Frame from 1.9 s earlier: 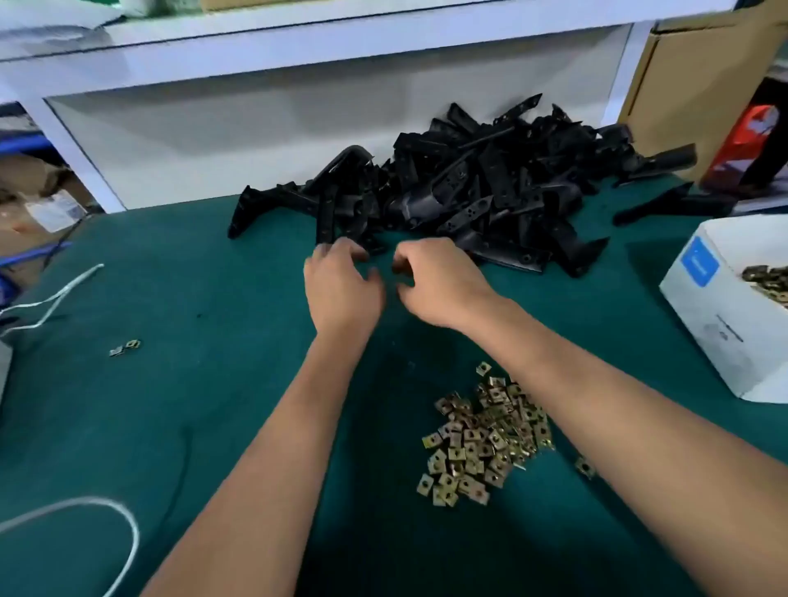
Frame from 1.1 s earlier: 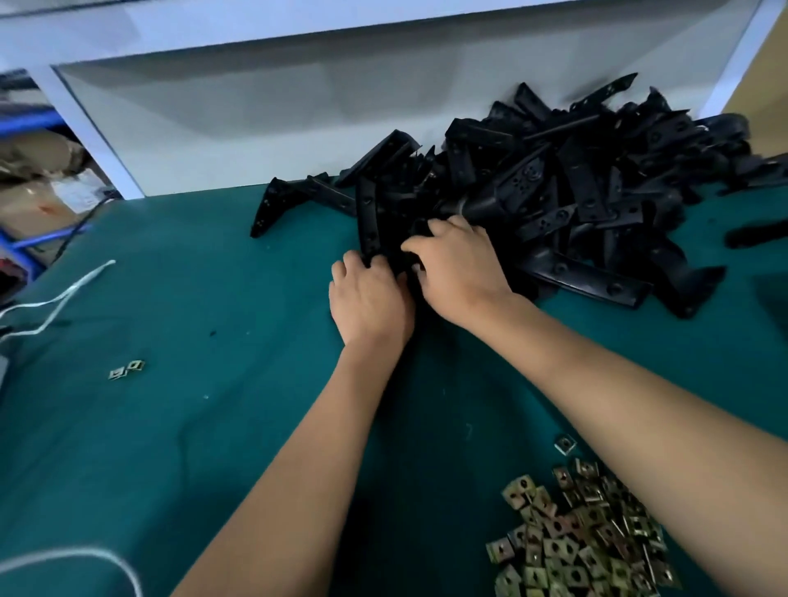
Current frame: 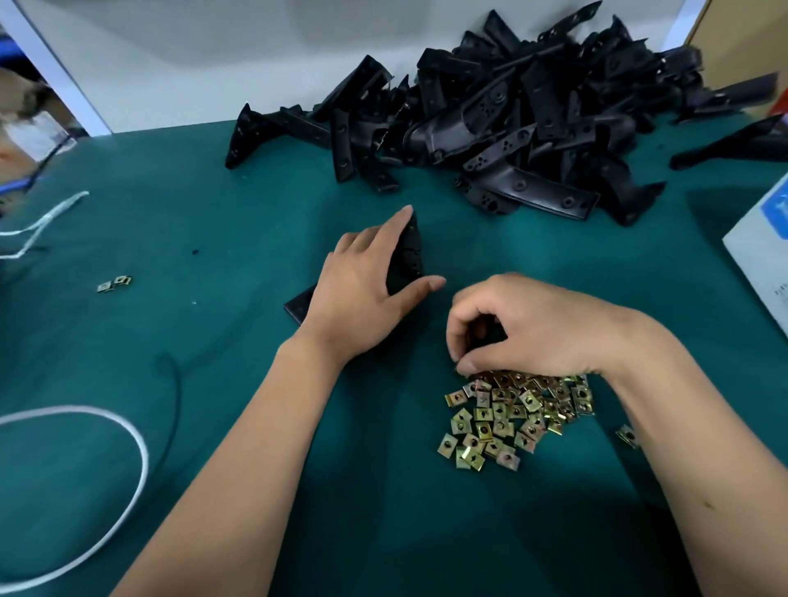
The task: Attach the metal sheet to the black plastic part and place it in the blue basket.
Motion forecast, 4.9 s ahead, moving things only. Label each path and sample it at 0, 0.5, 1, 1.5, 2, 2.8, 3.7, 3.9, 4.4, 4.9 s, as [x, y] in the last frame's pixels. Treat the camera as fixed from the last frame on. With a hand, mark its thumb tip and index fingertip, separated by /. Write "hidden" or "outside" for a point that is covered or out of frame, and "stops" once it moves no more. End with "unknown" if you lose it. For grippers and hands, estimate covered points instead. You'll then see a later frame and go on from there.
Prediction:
black plastic part: [400, 265] [408, 260] [424, 256] [428, 262] [431, 263] [438, 270] [406, 271] [404, 269] [419, 273] [433, 284]
brass metal clip: hidden [466, 256] [463, 264] [464, 256] [459, 261] [454, 266] [423, 258] [420, 255] [438, 269] [451, 284]
brass metal clip: hidden [465, 356] [465, 356] [465, 356] [465, 356] [465, 356] [465, 356] [462, 357] [468, 266] [468, 251]
left hand: [439, 274]/[403, 209] [457, 285]/[400, 205] [470, 290]/[412, 214] [476, 296]/[421, 215] [475, 294]/[422, 218] [481, 307]/[432, 220] [449, 305]/[403, 219] [451, 308]/[403, 213] [456, 284]/[436, 241] [469, 303]/[438, 234]
right hand: [456, 369]/[462, 361] [472, 259]/[458, 250] [468, 256]/[463, 249] [470, 259]/[470, 253] [464, 264]/[465, 256] [461, 271]/[477, 255] [456, 360]/[460, 332] [458, 362]/[458, 353] [470, 262]/[463, 230] [471, 256]/[468, 250]

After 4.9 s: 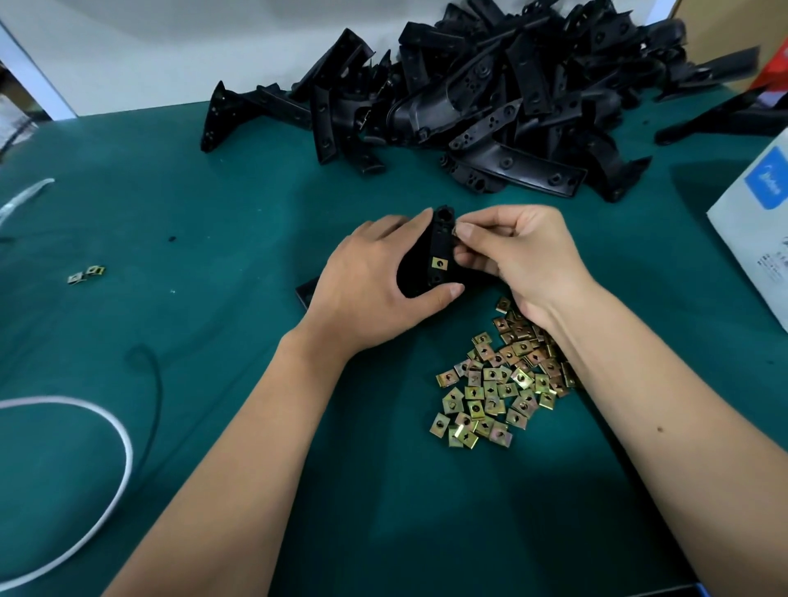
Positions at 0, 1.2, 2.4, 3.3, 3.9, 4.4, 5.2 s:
black plastic part: [421, 265] [421, 266] [430, 261] [561, 169] outside hidden hidden
brass metal clip: [456, 230] [456, 236] [453, 220] [636, 122] hidden hidden hidden
pile of black plastic parts: [483, 96] [483, 96] [483, 96] [483, 96] [483, 96] [483, 96] [480, 76]
left hand: [458, 282]/[425, 213] [457, 293]/[431, 213] [467, 285]/[439, 201] [526, 229]/[516, 175] outside outside [356, 142]/[326, 136]
right hand: [459, 235]/[456, 229] [460, 234]/[484, 213] [455, 219]/[456, 240] [613, 139]/[631, 165] outside outside [499, 105]/[555, 76]

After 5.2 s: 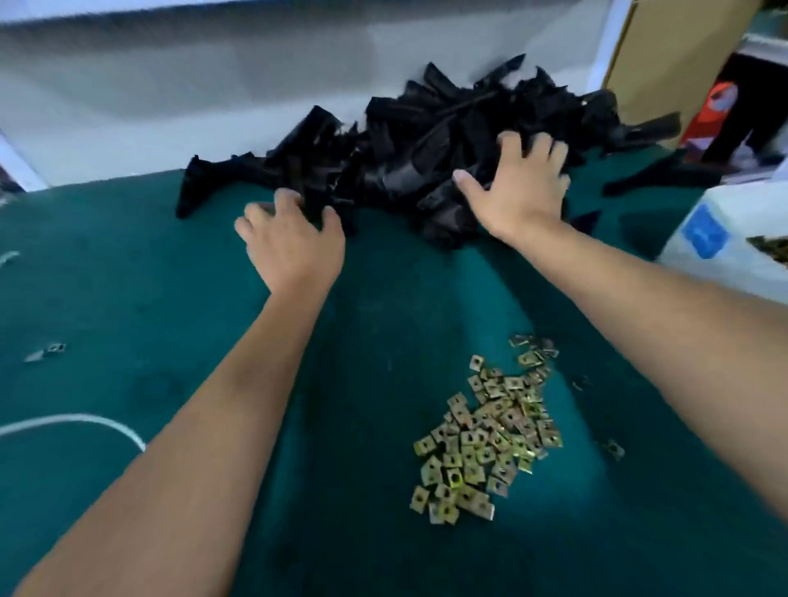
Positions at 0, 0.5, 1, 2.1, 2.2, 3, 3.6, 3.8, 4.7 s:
black plastic part: hidden hidden hidden [263, 219] [259, 230] [353, 303] [385, 321] [385, 322] [379, 309]
brass metal clip: hidden hidden hidden hidden hidden [421, 299] [425, 284] [420, 281] [411, 299]
pile of black plastic parts: [437, 148] [414, 147] [362, 170] [376, 210] stops
left hand: [326, 209]/[297, 204] [315, 171]/[305, 170] [257, 210]/[239, 197] [236, 234]/[236, 253] [229, 229]/[230, 246] [341, 281]/[326, 277] [418, 333]/[394, 266] [426, 353]/[386, 263] [422, 333]/[373, 265]
right hand: [457, 172]/[505, 145] [375, 134]/[414, 105] [337, 166]/[347, 120] [450, 364]/[455, 351] [467, 369]/[465, 352] [424, 297]/[425, 298] [431, 276]/[424, 295] [425, 281]/[419, 285] [417, 302]/[415, 302]

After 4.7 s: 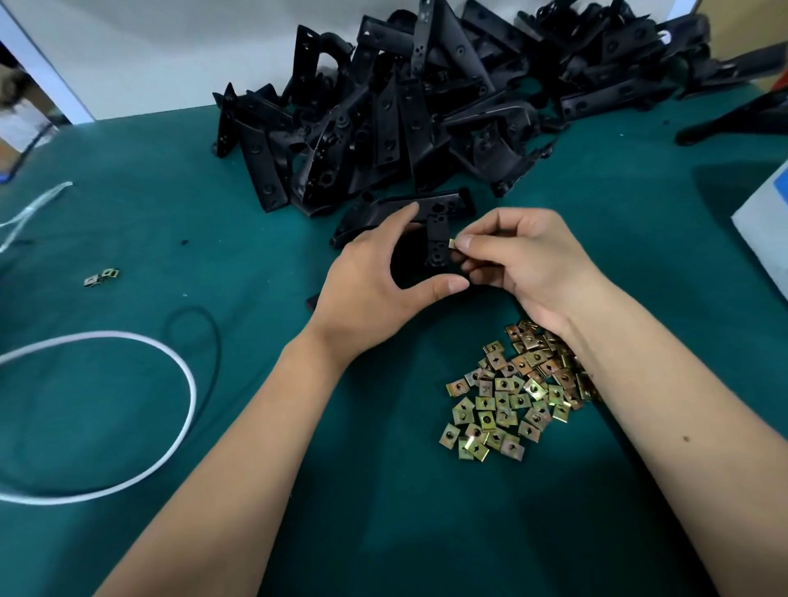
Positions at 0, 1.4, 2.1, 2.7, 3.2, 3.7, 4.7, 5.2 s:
black plastic part: [419, 252] [390, 255] [388, 252] [408, 262] [417, 263] [421, 267] stops
brass metal clip: [453, 244] [405, 241] [404, 238] [430, 255] [440, 257] [444, 257] [445, 254] hidden
brass metal clip: [457, 388] [450, 385] [439, 262] [452, 232] [458, 220] [460, 220] [443, 216] [439, 216]
left hand: [464, 277]/[414, 206] [431, 268]/[374, 193] [431, 264]/[378, 195] [450, 291]/[410, 205] [462, 295]/[422, 206] [466, 299]/[427, 207] [467, 291]/[426, 202] [453, 280]/[417, 209]
right hand: [459, 248]/[458, 246] [443, 393]/[441, 376] [449, 257]/[438, 261] [461, 233]/[453, 238] [466, 223]/[463, 233] [466, 218]/[465, 234] [437, 214]/[442, 214] [421, 232]/[434, 226]

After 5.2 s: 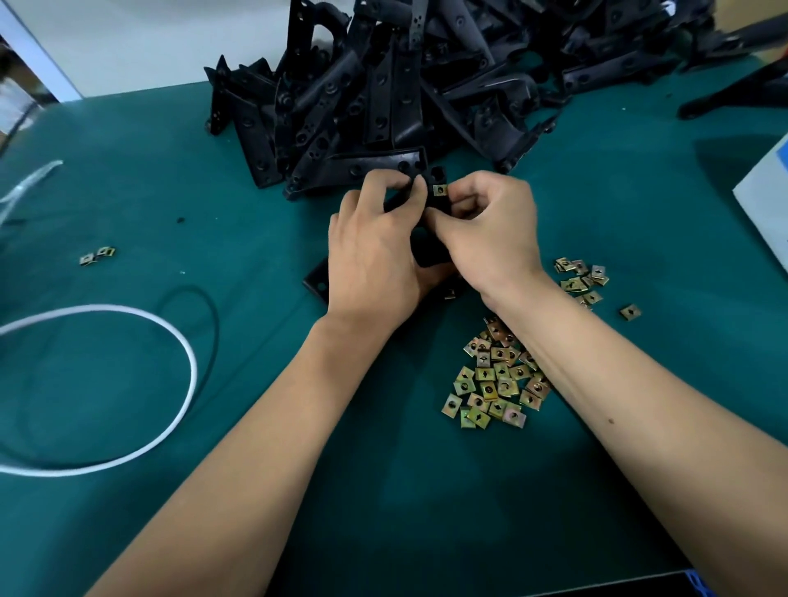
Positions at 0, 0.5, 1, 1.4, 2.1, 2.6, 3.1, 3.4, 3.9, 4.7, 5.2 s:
black plastic part: [425, 243] [423, 229] [440, 206] outside outside hidden hidden hidden hidden hidden hidden
brass metal clip: [440, 190] [432, 189] [450, 174] outside outside hidden hidden hidden hidden hidden hidden
black plastic part: [357, 166] [357, 166] [357, 166] [357, 166] [357, 166] [357, 166] [357, 166] [336, 175] [364, 112] [325, 184] [326, 179]
brass metal clip: [449, 295] [449, 295] [449, 295] [449, 295] [449, 295] [449, 295] [449, 295] [449, 295] [449, 295] [447, 246] [446, 218]
left hand: [455, 254]/[417, 182] [455, 255]/[410, 179] [435, 235]/[423, 162] outside outside outside [335, 212]/[346, 198] [273, 200]/[280, 190] [260, 142]/[294, 140] [291, 172]/[281, 199] [284, 169]/[272, 191]
right hand: [422, 206]/[435, 199] [423, 223]/[448, 192] [426, 211]/[457, 169] outside outside outside [397, 233]/[406, 182] [358, 204]/[342, 149] [353, 141]/[353, 159] [431, 253]/[433, 247] [456, 219]/[445, 220]

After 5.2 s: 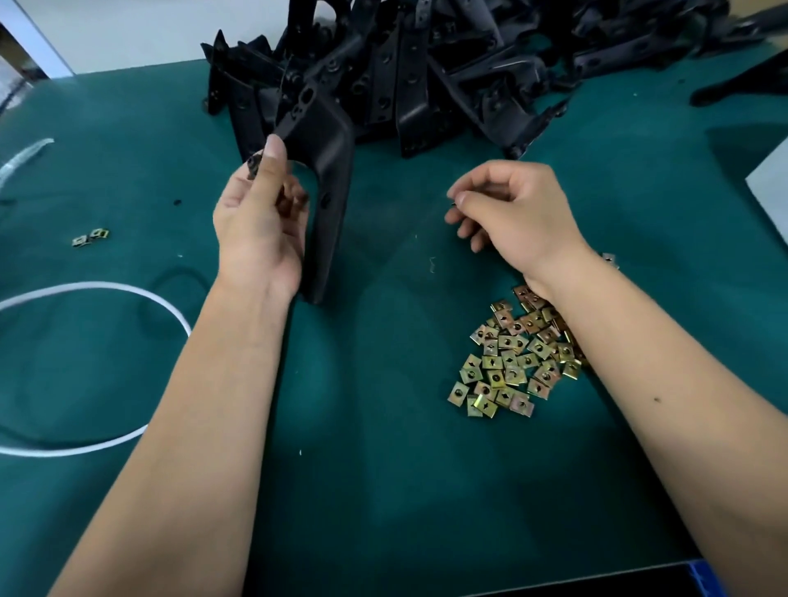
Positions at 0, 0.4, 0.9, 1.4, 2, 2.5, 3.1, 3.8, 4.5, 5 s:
black plastic part: [330, 160] [386, 214] [388, 202] [377, 196] [387, 169] [363, 241] [352, 218] [372, 210] [379, 212] [370, 208]
brass metal clip: [453, 203] [462, 176] [475, 220] [515, 196] [439, 172] [403, 192] [392, 195] [398, 195] [396, 201] [380, 199]
pile of brass metal clips: [515, 354] [515, 354] [499, 353] [421, 352] stops
left hand: [286, 149]/[274, 171] [348, 177]/[356, 176] [346, 172]/[378, 177] [329, 161]/[343, 175] [342, 145]/[369, 172] [362, 199]/[343, 201] [326, 140]/[324, 128] [345, 120]/[349, 132] [360, 122]/[344, 120] [349, 113]/[320, 115]
right hand: [463, 205]/[452, 205] [466, 185]/[461, 164] [476, 229]/[475, 210] [512, 209]/[511, 191] [442, 192]/[439, 177] [409, 191]/[402, 181] [399, 203]/[395, 186] [406, 199]/[398, 188] [403, 202]/[398, 189] [398, 195]/[387, 201]

